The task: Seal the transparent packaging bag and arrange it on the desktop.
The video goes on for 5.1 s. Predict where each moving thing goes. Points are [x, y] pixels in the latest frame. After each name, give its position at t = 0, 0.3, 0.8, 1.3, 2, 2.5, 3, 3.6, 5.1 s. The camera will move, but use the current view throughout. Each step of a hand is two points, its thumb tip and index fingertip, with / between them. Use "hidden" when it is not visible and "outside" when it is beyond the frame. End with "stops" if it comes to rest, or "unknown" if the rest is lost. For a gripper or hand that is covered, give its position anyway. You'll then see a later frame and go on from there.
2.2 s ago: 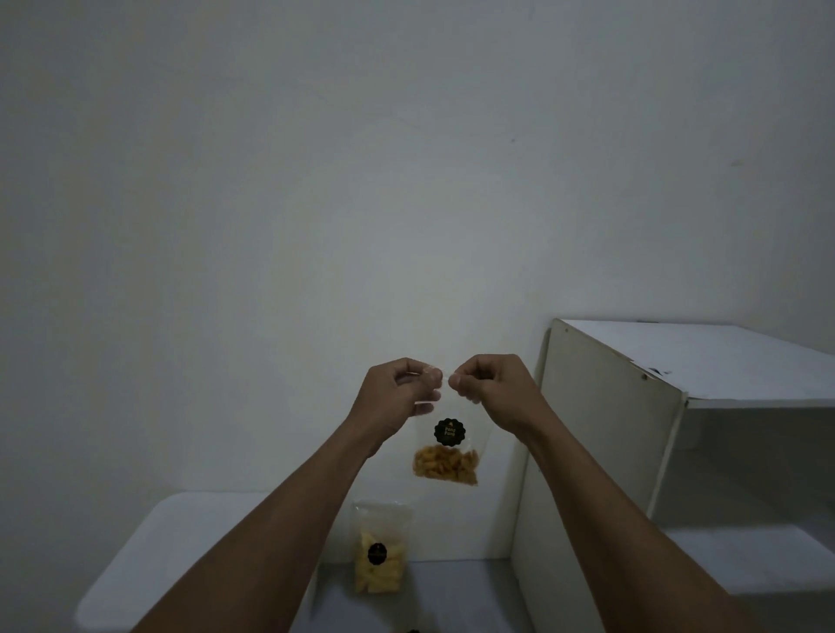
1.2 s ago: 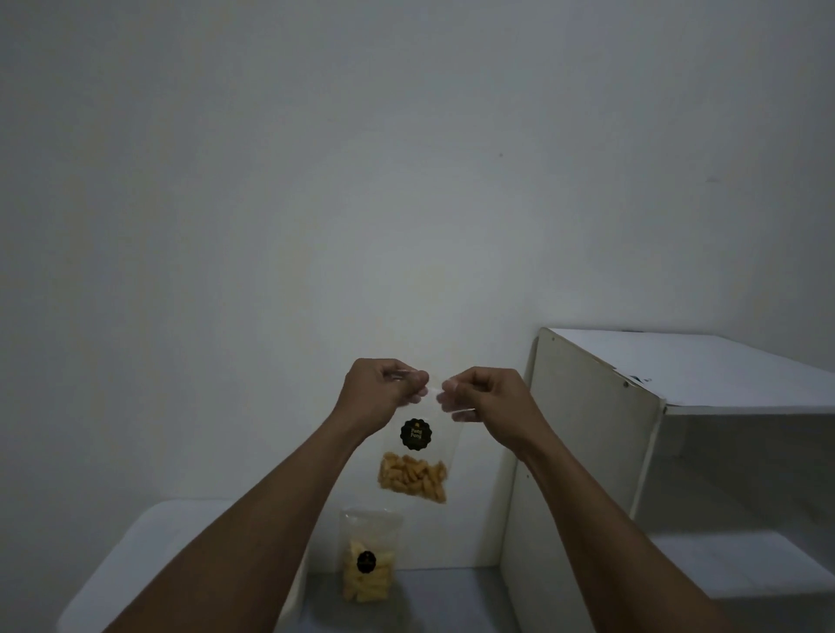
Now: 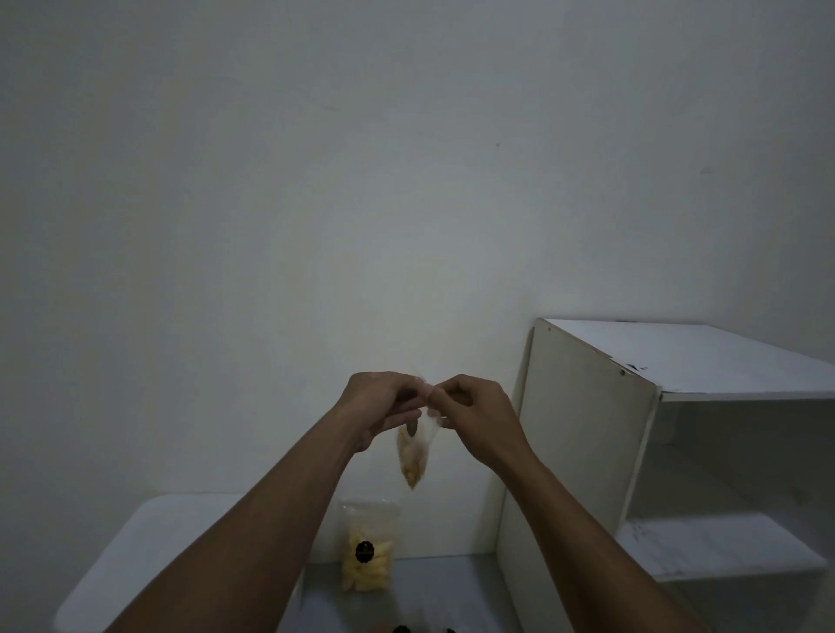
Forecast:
small clear bag of brown snacks: [415, 444] [416, 460] [397, 462] [425, 495] [433, 546] stops
clear bag of orange snacks: hidden outside outside outside outside outside [389, 605] [398, 493] [408, 420]
left hand: [422, 388]/[425, 390] [418, 406]/[422, 408] [412, 408]/[416, 414] [409, 488]/[415, 482] [417, 549]/[419, 549] [402, 585]/[414, 580] [381, 567]/[396, 565] [386, 435]/[387, 440] [405, 354]/[404, 355]
right hand: [426, 389]/[428, 399] [437, 414]/[429, 422] [406, 448]/[418, 449] [449, 485]/[438, 484] [456, 537]/[450, 534] [428, 566]/[439, 568] [415, 587]/[420, 590] [413, 439]/[414, 445] [448, 367]/[446, 368]

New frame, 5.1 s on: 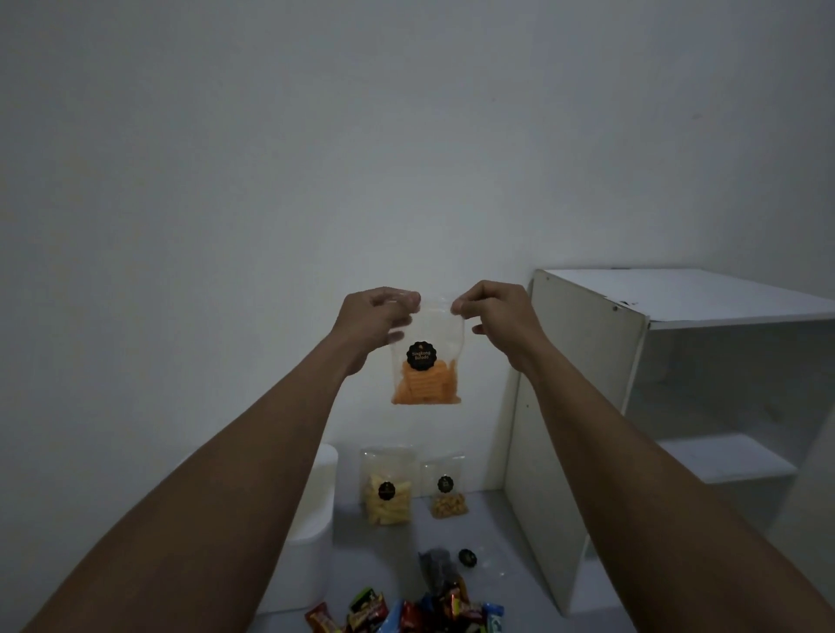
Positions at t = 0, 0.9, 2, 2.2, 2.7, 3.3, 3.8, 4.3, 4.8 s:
clear bag of orange snacks: [425, 358] [431, 361] [417, 365] [418, 368] [414, 370] [411, 379] [435, 400] [408, 416] [403, 484]
left hand: [420, 299]/[418, 302] [416, 296]/[414, 305] [416, 303]/[413, 315] [424, 306]/[423, 315] [410, 301]/[416, 309] [420, 330]/[421, 332] [416, 357]/[422, 360] [401, 368]/[400, 373] [388, 471]/[391, 478]
right hand: [458, 309]/[457, 311] [439, 300]/[442, 310] [442, 316]/[442, 324] [442, 314]/[442, 322] [447, 321]/[443, 328] [425, 331]/[428, 336] [435, 359]/[428, 369] [429, 397]/[421, 403] [416, 463]/[419, 467]

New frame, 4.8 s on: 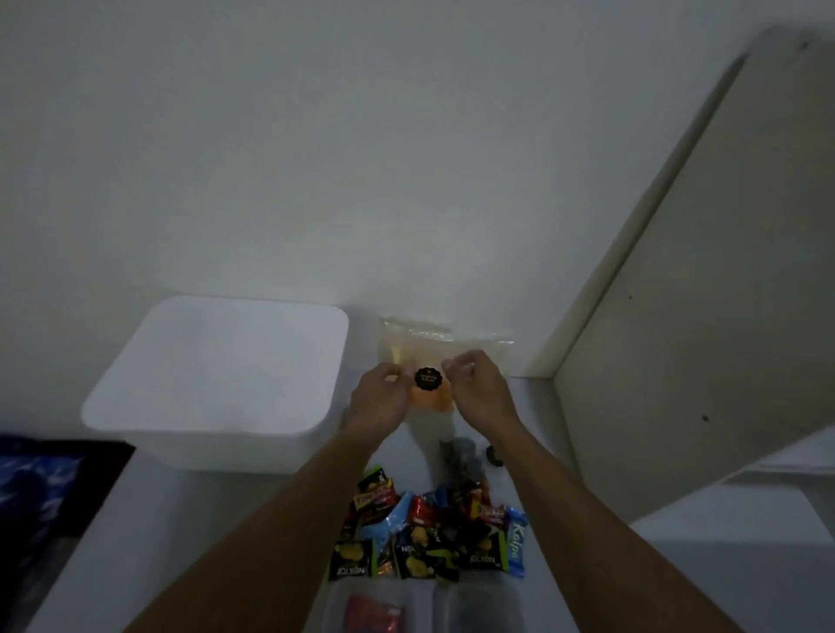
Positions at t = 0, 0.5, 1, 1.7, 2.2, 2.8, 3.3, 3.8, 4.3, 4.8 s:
clear bag of orange snacks: [428, 378] [408, 401] [411, 386] [412, 398] stops
clear bag of dark snacks: [474, 458] [474, 458] [474, 458] [499, 456] [520, 431] [497, 378] [508, 345] [507, 327] [483, 322] [508, 323]
left hand: [409, 364]/[412, 370] [395, 391]/[391, 394] [430, 396]/[427, 399] [480, 450]/[482, 435] [512, 382]/[503, 380] [505, 230]/[495, 235] [493, 159]/[490, 165] [503, 130]/[493, 149] [483, 139]/[484, 156] [495, 103]/[502, 137]
right hand: [449, 359]/[452, 363] [430, 398]/[436, 388] [462, 413]/[473, 391] [542, 467]/[546, 443] [555, 404]/[557, 398] [571, 246]/[568, 261] [588, 160]/[581, 186] [553, 151]/[555, 171] [602, 170]/[591, 194] [606, 168]/[599, 184]

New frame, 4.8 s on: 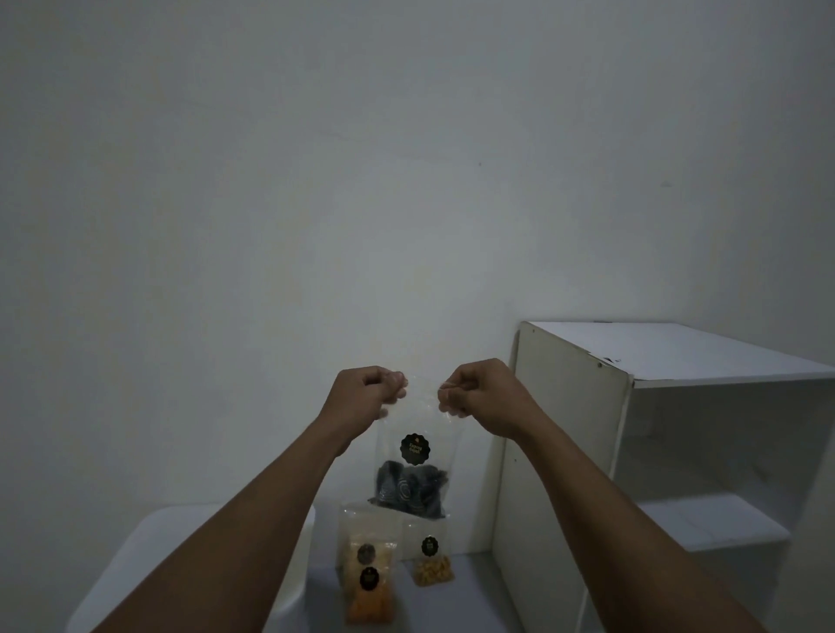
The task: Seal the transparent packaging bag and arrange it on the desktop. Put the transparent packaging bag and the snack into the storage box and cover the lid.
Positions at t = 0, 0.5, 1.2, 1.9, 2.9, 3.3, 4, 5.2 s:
clear bag of dark snacks: [415, 454] [426, 453] [431, 478] [441, 536] [441, 559] [442, 551] [433, 559] [433, 559]
white storage box lid: [154, 551] [154, 551] [154, 551] [154, 551] [154, 551] [154, 551] [154, 551] [224, 568]
left hand: [402, 374]/[406, 384] [417, 386]/[410, 397] [420, 423]/[424, 425] [403, 510]/[407, 490] [424, 561]/[419, 554] [431, 557]/[414, 548] [335, 488]/[316, 484] [152, 571]/[112, 573]
right hand: [444, 393]/[444, 398] [434, 403]/[431, 405] [440, 434]/[431, 439] [469, 522]/[455, 526] [456, 558]/[456, 553] [458, 554]/[461, 540] [387, 483]/[404, 490] [256, 561]/[302, 553]

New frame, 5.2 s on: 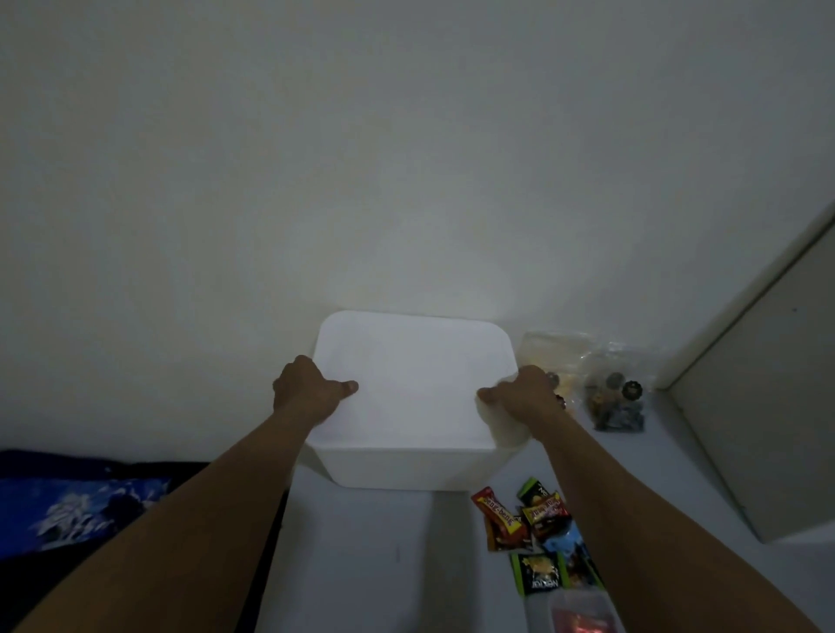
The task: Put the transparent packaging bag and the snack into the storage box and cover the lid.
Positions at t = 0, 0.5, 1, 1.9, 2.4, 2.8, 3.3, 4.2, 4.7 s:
white storage box lid: [415, 381] [412, 366] [409, 359] [387, 601] outside outside [409, 555] stops
left hand: [359, 383]/[314, 376] [354, 371]/[305, 348] [342, 358]/[303, 320] outside/[266, 586] outside/[260, 627] outside/[266, 613] [478, 553]/[453, 486] [584, 378]/[566, 359] [552, 382]/[551, 367]
right hand: [474, 390]/[512, 384] [484, 377]/[519, 353] [495, 372]/[515, 359] outside/[524, 590] outside outside [609, 611]/[635, 595] [664, 380]/[680, 359] [657, 365]/[667, 346]

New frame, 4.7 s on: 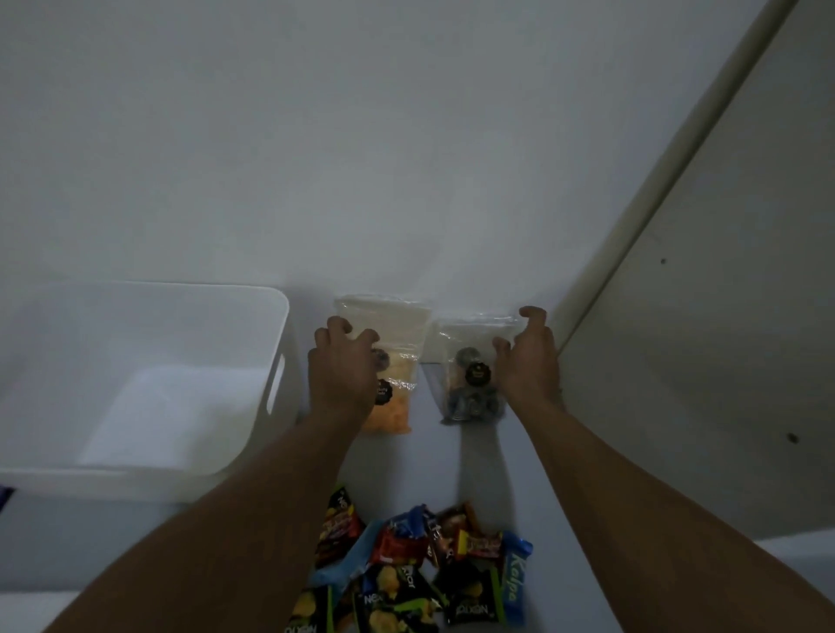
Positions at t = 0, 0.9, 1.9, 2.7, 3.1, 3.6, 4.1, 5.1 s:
small clear bag of brown snacks: [463, 358] [463, 358] [463, 358] [463, 358] [463, 358] [463, 358] [463, 358] [467, 378]
clear bag of orange snacks: [386, 393] [386, 370] [54, 283] [182, 369] [261, 385] [283, 410] [283, 410] hidden
clear bag of dark snacks: [478, 376] [523, 385] [140, 311] [225, 363] [240, 352] stops
left hand: [365, 363]/[370, 342] [392, 317]/[409, 314] outside [110, 326]/[121, 332] [197, 343]/[217, 341] [211, 327]/[214, 309] [333, 304]/[336, 273] [365, 323]/[368, 312]
right hand: [503, 338]/[521, 313] [529, 339]/[494, 293] [157, 215]/[139, 192] [238, 312]/[239, 293] [279, 336]/[286, 306] [268, 329]/[285, 314] [410, 327]/[424, 312] [488, 349]/[493, 334]

